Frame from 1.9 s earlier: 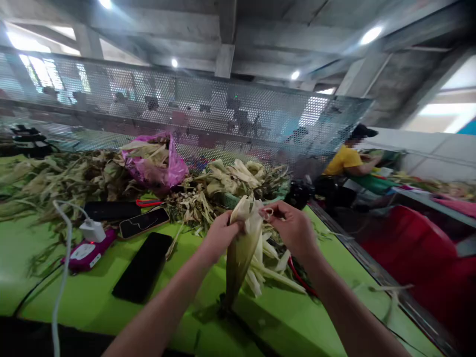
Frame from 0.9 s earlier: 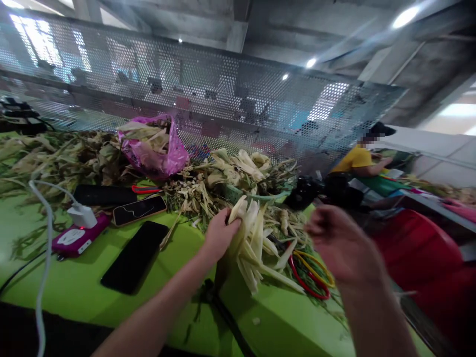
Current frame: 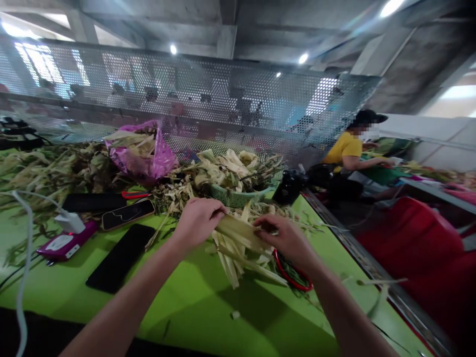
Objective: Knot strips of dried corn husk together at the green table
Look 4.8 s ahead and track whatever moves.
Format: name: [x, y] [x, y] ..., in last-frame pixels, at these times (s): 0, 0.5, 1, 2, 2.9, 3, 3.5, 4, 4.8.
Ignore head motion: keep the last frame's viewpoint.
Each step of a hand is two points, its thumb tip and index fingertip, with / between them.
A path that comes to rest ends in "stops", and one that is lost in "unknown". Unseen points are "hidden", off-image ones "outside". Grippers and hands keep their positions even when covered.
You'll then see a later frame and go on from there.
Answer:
bunch of dried corn husk: [238, 231] [247, 221] [244, 227] [256, 244] [238, 241] [237, 241] [246, 242] stops
left hand: [221, 215]/[228, 217] [232, 220]/[229, 222] [240, 234]/[244, 229] [247, 245]/[252, 246] [245, 238]/[245, 235] [241, 235]/[243, 231] [245, 244]/[244, 250] [257, 246]/[256, 252] [251, 246]/[251, 253]
right hand: [257, 229]/[256, 230] [263, 223]/[260, 222] [255, 228]/[253, 226] [291, 214]/[294, 214] [284, 212]/[281, 212] [276, 216]/[276, 206] [276, 220]/[268, 216] [281, 214]/[272, 211] [272, 214]/[265, 210]

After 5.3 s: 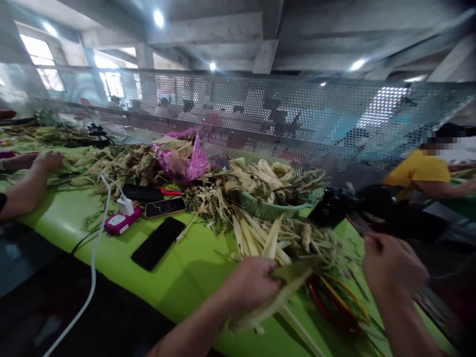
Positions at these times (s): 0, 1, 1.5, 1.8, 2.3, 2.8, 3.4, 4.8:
bunch of dried corn husk: [279, 288] [264, 241] [264, 241] [264, 242] [264, 240] [265, 240] [264, 236] [250, 226]
left hand: [283, 273]/[281, 285] [271, 238]/[266, 230] [273, 244]/[270, 239] [272, 245]/[271, 241] [270, 246]/[273, 242] [270, 245]/[273, 243] [270, 245]/[271, 245] [256, 230]/[254, 228]
right hand: [361, 228]/[355, 228] [276, 241]/[277, 247] [278, 242]/[278, 244] [278, 243]/[278, 247] [275, 246]/[274, 246] [274, 246]/[275, 248] [274, 245]/[274, 248] [370, 254]/[355, 257]

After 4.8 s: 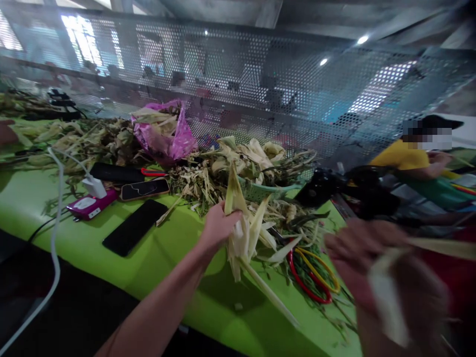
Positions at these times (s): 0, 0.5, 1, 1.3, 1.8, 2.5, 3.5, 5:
bunch of dried corn husk: [237, 210] [252, 220] [254, 220] [254, 221] [255, 220] [253, 222] [236, 209] [258, 221]
left hand: [242, 214]/[240, 212] [251, 224]/[254, 220] [252, 229]/[256, 220] [251, 229]/[255, 220] [254, 230]/[259, 222] [252, 225]/[253, 221] [242, 213]/[241, 210] [254, 226]/[257, 224]
right hand: [364, 239]/[344, 241] [258, 229]/[265, 231] [259, 229]/[260, 229] [259, 230]/[261, 230] [259, 230]/[260, 231] [260, 231]/[256, 224] unknown

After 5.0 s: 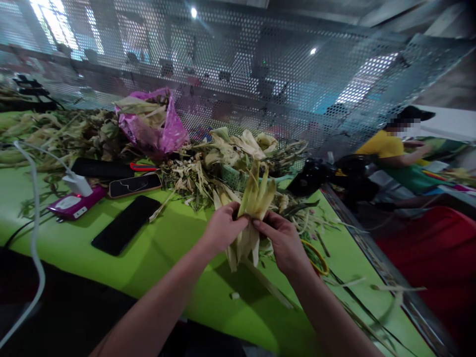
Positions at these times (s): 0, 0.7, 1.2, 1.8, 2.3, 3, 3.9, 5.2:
bunch of dried corn husk: [252, 212] [252, 211] [252, 211] [251, 213] [261, 196] [249, 213] [254, 210] hidden
left hand: [248, 218]/[252, 215] [248, 218]/[253, 213] [249, 217]/[253, 212] [244, 213]/[243, 212] [227, 201]/[225, 203] [243, 208]/[239, 208] [247, 213]/[248, 212] [241, 204]/[232, 201]
right hand: [254, 220]/[254, 219] [254, 221]/[252, 217] [254, 221]/[250, 213] [254, 221]/[253, 213] [304, 226]/[296, 224] [251, 223]/[249, 215] [253, 218]/[253, 215] unknown

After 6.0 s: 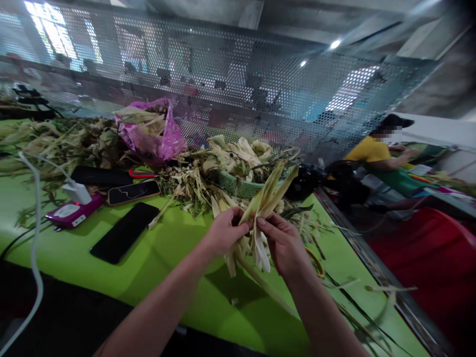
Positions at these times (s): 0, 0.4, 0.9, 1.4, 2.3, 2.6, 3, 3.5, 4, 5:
bunch of dried corn husk: [258, 213] [263, 213] [264, 212] [262, 212] [255, 211] [256, 209] [256, 210] [267, 217] [359, 251] [263, 208]
left hand: [252, 223]/[249, 221] [249, 218]/[245, 219] [248, 215]/[243, 223] [244, 210]/[240, 221] [247, 212]/[249, 219] [248, 218]/[251, 218] [246, 219]/[247, 221] [236, 211]/[235, 215] [228, 205]/[228, 212] [254, 218]/[253, 224]
right hand: [258, 219]/[256, 215] [261, 220]/[260, 212] [262, 220]/[261, 213] [262, 220]/[262, 213] [251, 220]/[257, 217] [254, 219]/[258, 211] [253, 221]/[253, 217] [262, 228]/[259, 219] [318, 231]/[312, 223] [254, 215]/[251, 207]

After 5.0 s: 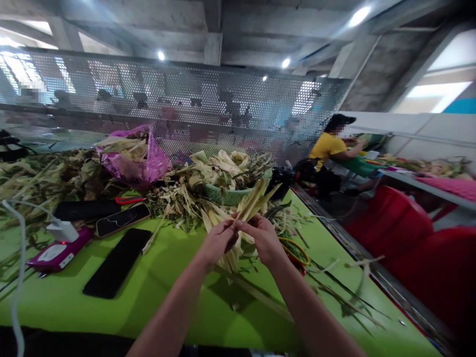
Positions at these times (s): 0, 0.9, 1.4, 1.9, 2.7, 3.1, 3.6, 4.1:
bunch of dried corn husk: [245, 213] [248, 215] [250, 213] [224, 207] [208, 217] [198, 213] [183, 209] [175, 204]
long narrow corn husk strip: [260, 297] [260, 297] [260, 297] [260, 297] [260, 297] [260, 297] [271, 279] [220, 251]
left hand: [239, 223]/[240, 229] [243, 227]/[242, 237] [254, 240]/[251, 231] [230, 218]/[231, 218] [213, 208]/[219, 214] [206, 204]/[209, 210] [190, 201]/[196, 207] [180, 200]/[188, 206]
right hand: [238, 221]/[236, 214] [254, 215]/[258, 219] [255, 214]/[252, 215] [243, 221]/[245, 216] [225, 236]/[226, 232] [233, 233]/[233, 236] [257, 269]/[261, 274] [218, 253]/[214, 224]

